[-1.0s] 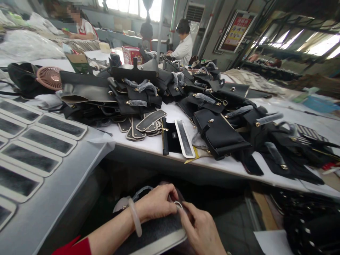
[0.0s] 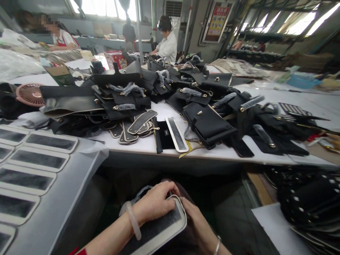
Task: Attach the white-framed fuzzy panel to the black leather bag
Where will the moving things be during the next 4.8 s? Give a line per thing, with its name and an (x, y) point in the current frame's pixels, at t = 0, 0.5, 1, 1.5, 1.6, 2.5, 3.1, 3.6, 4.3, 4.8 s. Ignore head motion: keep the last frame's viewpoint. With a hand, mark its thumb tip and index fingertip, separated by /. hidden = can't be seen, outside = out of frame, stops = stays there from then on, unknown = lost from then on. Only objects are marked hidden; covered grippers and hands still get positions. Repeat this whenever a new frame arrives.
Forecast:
black leather bag: (139, 205) (151, 207) (147, 206) (140, 206) (140, 206) (136, 209) (138, 206) (136, 205) (130, 214) (128, 210)
white-framed fuzzy panel: (154, 229) (161, 225) (158, 224) (154, 228) (152, 228) (152, 232) (155, 228) (152, 228) (137, 238) (136, 233)
left hand: (174, 203)/(178, 199) (175, 203)/(181, 202) (172, 201)/(178, 202) (171, 203)/(176, 201) (172, 203)/(176, 201) (171, 203)/(176, 200) (171, 203)/(176, 200) (170, 203)/(174, 197) (163, 232)/(169, 218) (177, 244)/(168, 214)
right hand: (182, 198)/(172, 198) (184, 199)/(171, 197) (181, 200)/(169, 197) (177, 208)/(172, 206) (177, 207)/(171, 206) (177, 216)/(173, 202) (181, 209)/(172, 205) (176, 206)/(173, 212) (169, 198)/(170, 205) (167, 195)/(173, 205)

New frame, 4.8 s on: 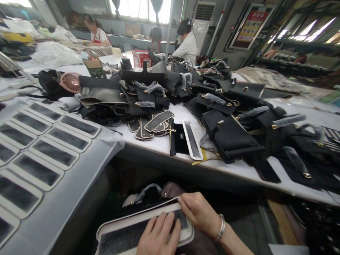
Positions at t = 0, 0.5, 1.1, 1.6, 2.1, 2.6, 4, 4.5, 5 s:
black leather bag: (139, 205) (142, 208) (146, 207) (148, 207) (149, 205) (147, 205) (142, 204) (145, 203) (143, 206)
white-framed fuzzy panel: (144, 231) (145, 234) (149, 229) (151, 229) (155, 224) (152, 225) (152, 228) (153, 228) (153, 233)
right hand: (179, 201)/(183, 214) (190, 204)/(176, 205) (195, 206)/(179, 198) (198, 213)/(180, 200) (192, 212)/(180, 200) (185, 210)/(180, 197) unknown

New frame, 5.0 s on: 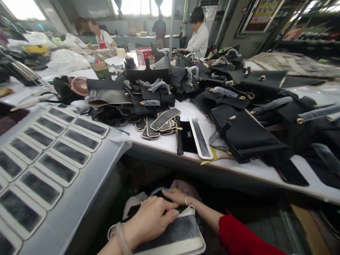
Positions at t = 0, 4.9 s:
black leather bag: (151, 205) (156, 212)
white-framed fuzzy panel: (160, 235) (152, 237)
left hand: (176, 213)/(170, 225) (181, 242)/(179, 254)
right hand: (163, 187)/(167, 195) (207, 244)/(199, 239)

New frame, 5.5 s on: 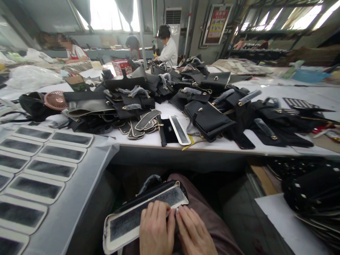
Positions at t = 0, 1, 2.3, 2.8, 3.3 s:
white-framed fuzzy panel: (144, 217) (147, 210) (147, 213) (141, 215) (144, 214)
left hand: (168, 210)/(168, 216) (123, 240)/(122, 239) (100, 228)/(117, 213) unknown
right hand: (188, 231)/(175, 216) (148, 246)/(139, 237) (116, 243)/(110, 235) (106, 242)/(95, 245) (101, 237)/(97, 249)

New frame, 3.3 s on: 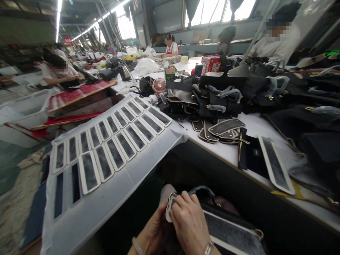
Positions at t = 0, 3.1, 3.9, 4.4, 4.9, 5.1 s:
black leather bag: (218, 212) (237, 213) (221, 207) (223, 206) stops
white-framed fuzzy panel: (217, 228) (242, 236) (231, 226) (235, 226) (239, 226) (239, 225)
yellow scraper tool: (295, 192) hidden hidden outside outside outside
left hand: (169, 200)/(172, 205) (225, 208)/(227, 192) outside outside (280, 254)/(288, 235) outside/(290, 237)

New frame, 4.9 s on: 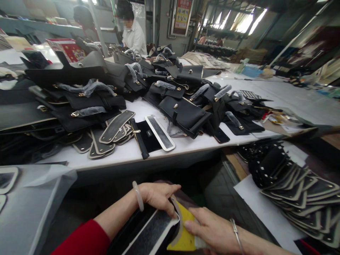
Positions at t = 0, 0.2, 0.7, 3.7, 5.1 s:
black leather bag: (137, 227) (137, 226) (137, 221) (137, 240) (136, 234)
white-framed fuzzy panel: (153, 232) (153, 230) (154, 226) outside outside
yellow scraper tool: (185, 228) (184, 227) (177, 224) hidden (180, 214)
left hand: (176, 223)/(180, 185) (177, 223)/(180, 185) (173, 221)/(181, 185) (170, 217)/(174, 221) (165, 217)/(172, 207)
right hand: (185, 223)/(187, 231) (182, 221)/(184, 231) (175, 220)/(177, 233) unknown

